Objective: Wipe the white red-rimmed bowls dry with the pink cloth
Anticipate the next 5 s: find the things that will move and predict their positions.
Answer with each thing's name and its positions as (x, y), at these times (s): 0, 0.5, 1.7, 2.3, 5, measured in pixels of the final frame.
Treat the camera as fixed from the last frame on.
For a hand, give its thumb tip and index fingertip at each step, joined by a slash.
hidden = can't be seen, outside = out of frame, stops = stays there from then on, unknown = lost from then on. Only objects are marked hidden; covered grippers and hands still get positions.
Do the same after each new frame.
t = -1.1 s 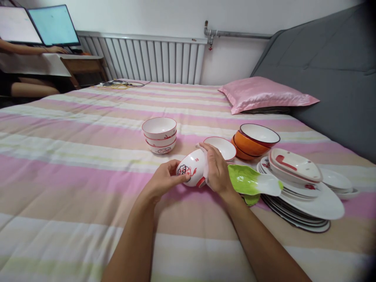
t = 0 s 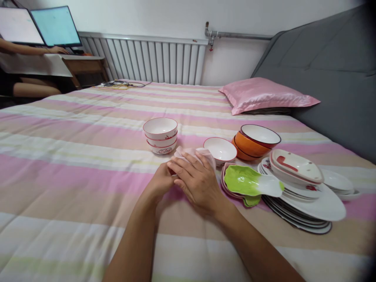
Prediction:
pink cloth: (200, 157) (203, 154) (205, 171) (201, 171) (199, 172)
left hand: (188, 177)/(187, 169) (195, 173)/(189, 169) (184, 159)/(182, 167) (172, 157)/(174, 161) unknown
right hand: (175, 180)/(168, 163) (188, 165)/(182, 156) (207, 153)/(200, 143) (191, 164)/(198, 144) (183, 184)/(194, 148)

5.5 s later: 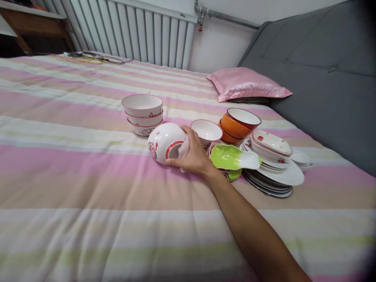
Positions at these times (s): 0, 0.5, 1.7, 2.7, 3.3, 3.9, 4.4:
white red-rimmed bowl: (167, 143) (167, 151) (171, 218) (173, 197) (172, 189) (174, 187) (168, 181)
pink cloth: (184, 150) (182, 159) (195, 257) (186, 232) (187, 227) (189, 226) (208, 188)
right hand: (167, 164)/(179, 127) (164, 179)/(177, 134) (198, 224)/(195, 192) (197, 198)/(191, 179) (197, 194)/(192, 175) (197, 193)/(194, 175) (221, 178)/(217, 164)

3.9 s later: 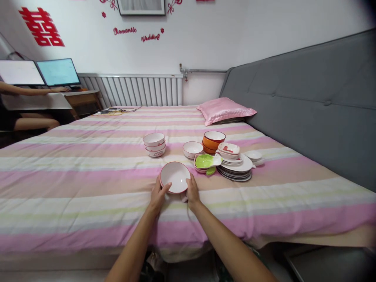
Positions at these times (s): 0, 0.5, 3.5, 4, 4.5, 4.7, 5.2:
white red-rimmed bowl: (175, 178) (171, 174) (180, 174) (179, 174) (180, 172) stops
pink cloth: (184, 197) (193, 177) (175, 188) (175, 186) (177, 185) (182, 181) (183, 177)
right hand: (186, 179)/(185, 172) (197, 170)/(198, 165) (177, 190)/(168, 173) (174, 194)/(167, 178) (175, 188)/(172, 178) (176, 182)/(175, 174) (176, 178)/(180, 164)

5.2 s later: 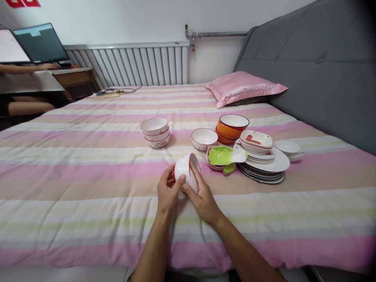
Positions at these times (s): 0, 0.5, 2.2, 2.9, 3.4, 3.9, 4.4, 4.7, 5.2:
white red-rimmed bowl: (186, 171) (187, 171) (185, 170) (186, 171) (185, 171) (192, 179) (191, 182) (192, 182) (195, 181)
pink cloth: (193, 183) (186, 190) (186, 192) (189, 194) (195, 185) (219, 161) (196, 165) (197, 169) (202, 161)
left hand: (183, 174)/(177, 165) (178, 171)/(177, 164) (185, 177)/(179, 170) (186, 177)/(180, 171) (183, 175)/(178, 171) (194, 185)/(183, 167) (196, 191)/(188, 169) (195, 191)/(189, 169) (194, 197)/(190, 167)
right hand: (184, 184)/(189, 162) (178, 196)/(177, 174) (178, 198)/(176, 183) (186, 198)/(181, 191) (194, 188)/(187, 175) (217, 168)/(229, 151) (203, 182)/(191, 168) (198, 180)/(191, 168) (211, 165)/(203, 159)

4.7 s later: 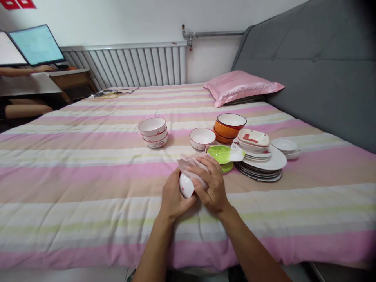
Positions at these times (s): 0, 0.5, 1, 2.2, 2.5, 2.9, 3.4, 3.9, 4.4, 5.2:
white red-rimmed bowl: (189, 182) (193, 181) (188, 182) (189, 184) (188, 184) (188, 183) (184, 183) (176, 187) (175, 185) (182, 177)
pink cloth: (194, 168) (199, 160) (204, 171) (204, 172) (205, 171) (207, 172) (202, 174) (195, 183) (197, 178) (199, 185)
left hand: (193, 191)/(187, 168) (192, 197)/(187, 167) (181, 198)/(182, 167) (178, 203)/(183, 169) (177, 201)/(182, 168) (177, 200)/(181, 168) (183, 184)/(176, 166) (179, 191)/(175, 169) (170, 184)/(168, 168) (164, 174)/(170, 164)
right hand: (195, 180)/(187, 168) (208, 165)/(200, 159) (211, 170)/(200, 157) (199, 181)/(195, 165) (197, 178)/(196, 164) (201, 180)/(196, 165) (199, 181)/(194, 163) (193, 189)/(185, 169) (189, 183)/(189, 164) (190, 178)/(192, 171)

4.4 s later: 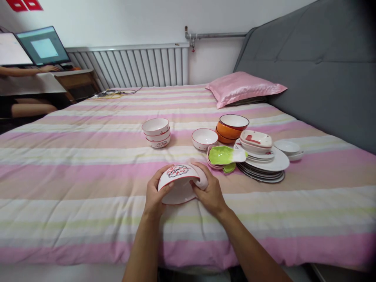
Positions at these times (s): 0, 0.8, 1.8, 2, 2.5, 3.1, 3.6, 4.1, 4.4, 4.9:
white red-rimmed bowl: (179, 183) (186, 176) (180, 186) (179, 186) (177, 186) (179, 186) (178, 185) (181, 181) (182, 178) (187, 177)
pink cloth: (200, 177) (202, 184) (201, 179) (198, 179) (198, 189) (199, 178) (198, 178) (202, 179) (201, 181) (206, 179)
left hand: (174, 183)/(172, 167) (169, 172)/(174, 163) (182, 180)/(177, 167) (180, 181)/(176, 169) (176, 181)/(174, 170) (178, 180)/(175, 170) (174, 178)/(171, 169) (169, 174)/(169, 164) (165, 173)/(170, 165) (171, 172)/(173, 163)
right hand: (192, 182)/(192, 163) (194, 177)/(195, 170) (197, 185)/(196, 164) (191, 186)/(192, 165) (203, 178)/(194, 162) (192, 183)/(189, 166) (192, 180)/(191, 166) (195, 177)/(196, 164) (194, 178)/(197, 164) (199, 179)/(203, 162)

